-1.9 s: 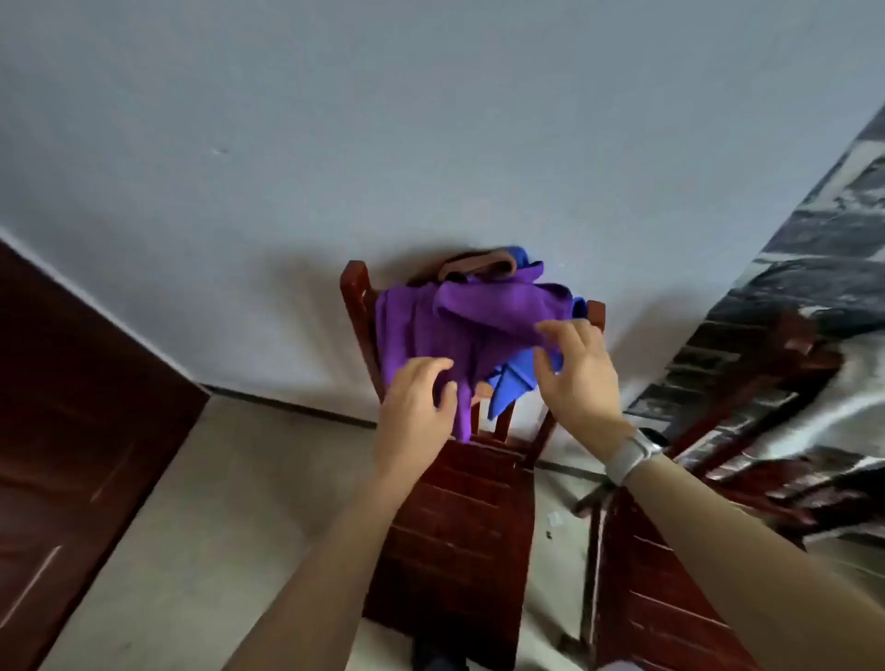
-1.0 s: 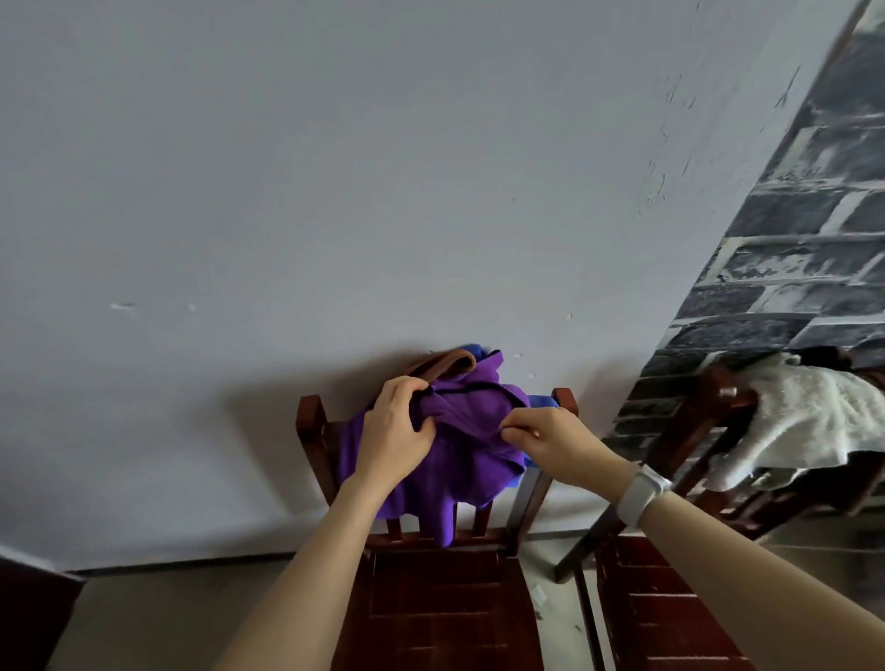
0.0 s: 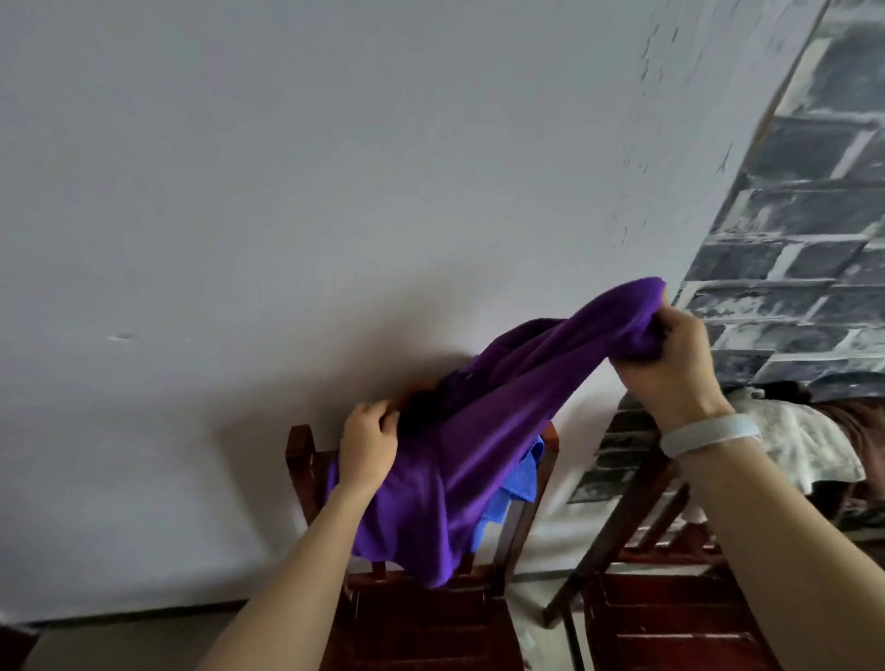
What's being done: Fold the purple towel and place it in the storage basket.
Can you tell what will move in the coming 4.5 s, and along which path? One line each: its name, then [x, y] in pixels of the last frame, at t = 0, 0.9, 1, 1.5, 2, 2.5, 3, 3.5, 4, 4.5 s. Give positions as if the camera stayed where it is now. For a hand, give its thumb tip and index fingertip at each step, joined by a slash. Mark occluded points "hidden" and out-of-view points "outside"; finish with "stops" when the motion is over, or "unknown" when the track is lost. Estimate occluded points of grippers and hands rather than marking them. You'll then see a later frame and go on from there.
purple towel: [477, 429] [511, 493] [524, 507] [569, 630] [529, 635] [518, 608] [493, 670] outside outside outside
brown towel: [419, 398] [402, 411] [389, 399] [387, 481] [356, 602] stops
left hand: [390, 412]/[390, 406] [376, 429]/[376, 419] [363, 414]/[365, 404] [425, 595]/[424, 543] [467, 596]/[462, 551] [485, 575]/[493, 573] [483, 602]/[464, 576] [451, 629]/[433, 617] [468, 612]/[461, 584] outside
right hand: [628, 299]/[636, 303] [637, 390]/[641, 410] [643, 399]/[655, 426] [554, 520]/[547, 547] [539, 541]/[535, 565] [587, 543]/[570, 567] [517, 646]/[501, 654] [568, 646]/[557, 623] outside/[709, 655] outside

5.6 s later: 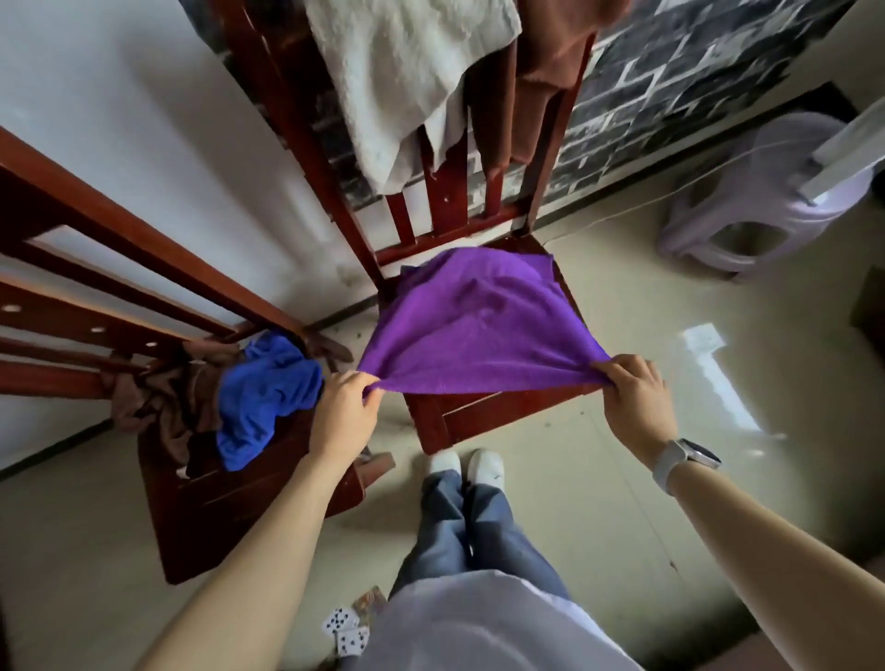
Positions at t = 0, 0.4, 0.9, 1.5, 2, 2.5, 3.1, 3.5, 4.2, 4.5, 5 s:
purple towel: [480, 328] [471, 351] [472, 349] [473, 359] [473, 359] [481, 359] [530, 209] [537, 198] [497, 207] [481, 289] [475, 367]
left hand: [375, 388]/[373, 379] [395, 394]/[397, 388] [409, 343]/[405, 331] [402, 303]/[401, 300] [408, 304]/[405, 301] [381, 305]/[385, 303] [300, 152]/[312, 128] [220, 3]/outside [309, 148]/[318, 149] [359, 324]/[362, 326] [389, 449]/[391, 455]
right hand: [610, 386]/[596, 365] [565, 401]/[558, 388] [531, 338]/[526, 319] [550, 303]/[550, 300] [552, 304]/[551, 301] [604, 310]/[596, 309] [830, 160]/[802, 147] outside [746, 166]/[728, 156] [631, 321]/[620, 316] [572, 455]/[566, 457]

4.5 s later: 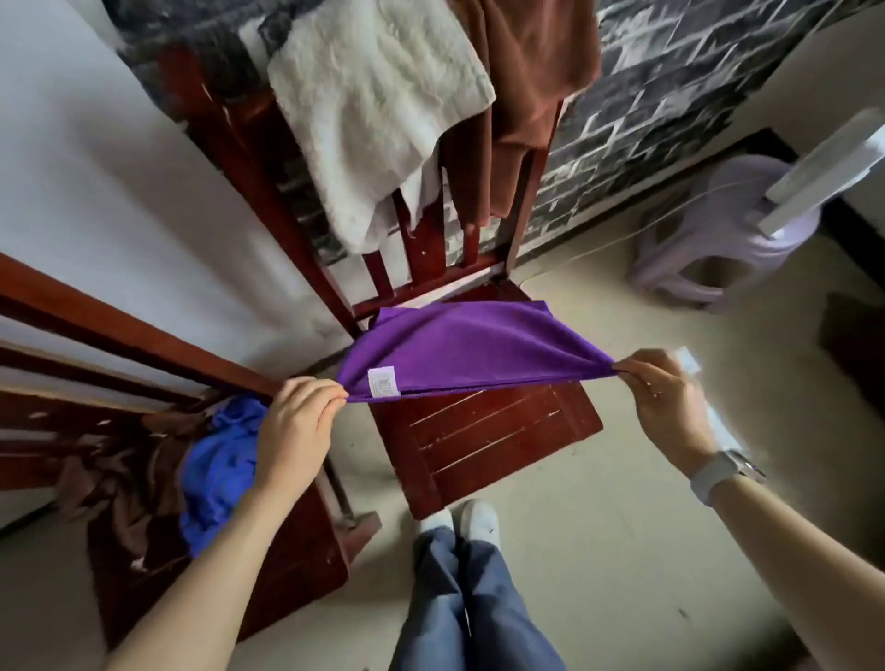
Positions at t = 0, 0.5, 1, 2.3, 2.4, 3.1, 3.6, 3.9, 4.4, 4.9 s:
purple towel: [467, 349] [464, 419] [463, 402] [462, 385] [463, 381] [466, 385] [458, 386] [460, 387] [423, 386] [422, 378]
left hand: [338, 395]/[341, 395] [376, 520]/[378, 526] [367, 442]/[374, 441] [372, 341]/[367, 338] [374, 343]/[368, 332] [407, 376]/[393, 350] [415, 406]/[401, 381] [418, 404]/[403, 378] [366, 402]/[361, 392] [355, 409]/[364, 405]
right hand: [624, 373]/[613, 368] [572, 511]/[566, 513] [569, 440]/[563, 440] [545, 333]/[555, 328] [546, 330]/[553, 321] [534, 361]/[539, 336] [543, 380]/[546, 390] [546, 380]/[549, 390] [451, 372]/[460, 370] [370, 391]/[379, 387]

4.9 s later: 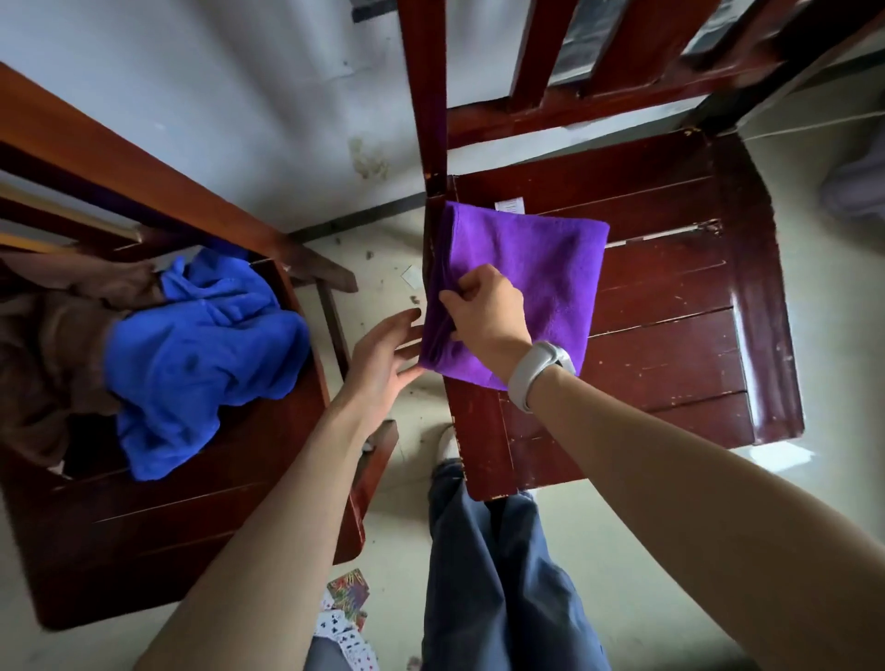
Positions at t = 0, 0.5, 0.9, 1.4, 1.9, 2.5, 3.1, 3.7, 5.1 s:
purple towel: [523, 284] [504, 309] [511, 302] [511, 302] [504, 304] [728, 478] outside outside outside
left hand: [411, 315]/[426, 311] [433, 344]/[422, 339] [434, 339]/[424, 302] [465, 303]/[439, 257] [446, 282]/[443, 276] [732, 430]/[707, 387] outside unknown
right hand: [442, 289]/[455, 286] [497, 266]/[481, 226] [510, 279]/[497, 235] [569, 346]/[589, 302] [565, 300]/[578, 296] outside outside unknown

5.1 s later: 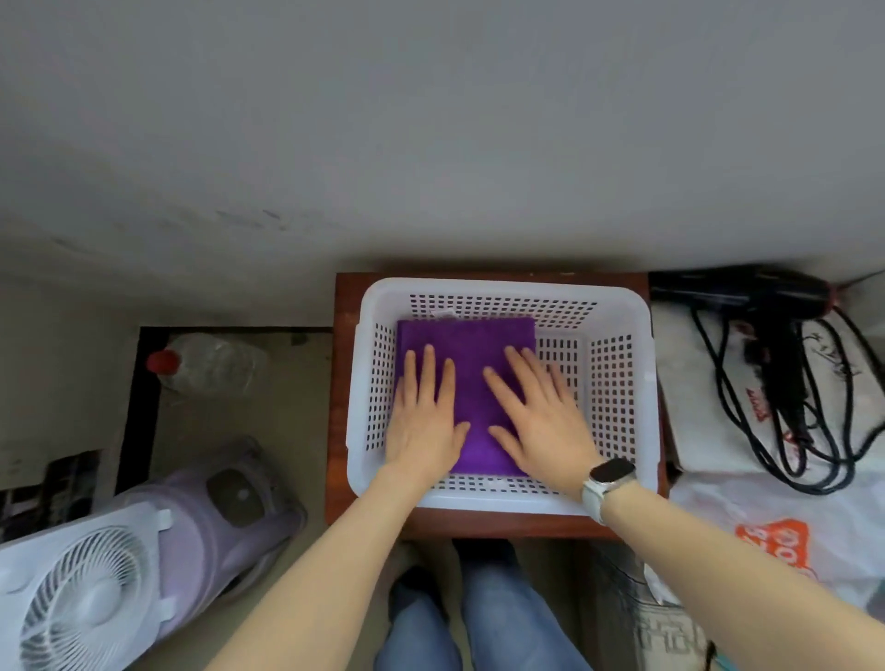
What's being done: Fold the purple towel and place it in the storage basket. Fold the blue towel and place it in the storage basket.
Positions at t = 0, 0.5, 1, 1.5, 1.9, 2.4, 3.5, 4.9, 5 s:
left hand: [468, 412]/[446, 351] [472, 424]/[446, 343] [446, 436]/[442, 363] [230, 594]/[203, 559] outside outside outside outside outside
right hand: [490, 425]/[490, 365] [490, 441]/[484, 374] [496, 453]/[484, 383] [347, 528]/[327, 504] outside outside outside outside outside

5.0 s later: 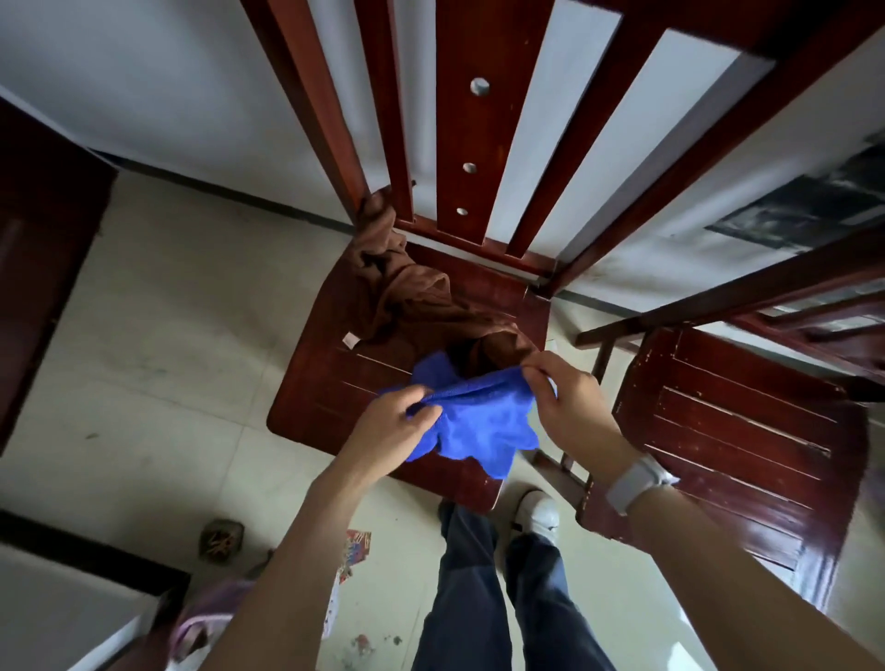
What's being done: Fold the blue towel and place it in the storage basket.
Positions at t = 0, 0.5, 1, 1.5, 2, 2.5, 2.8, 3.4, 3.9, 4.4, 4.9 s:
blue towel: [474, 412] [561, 414] outside outside outside outside outside outside outside outside outside
left hand: [433, 407]/[438, 416] [580, 325]/[590, 325] outside outside unknown
right hand: [528, 368]/[516, 366] [685, 383]/[673, 361] outside outside outside outside outside outside outside outside outside

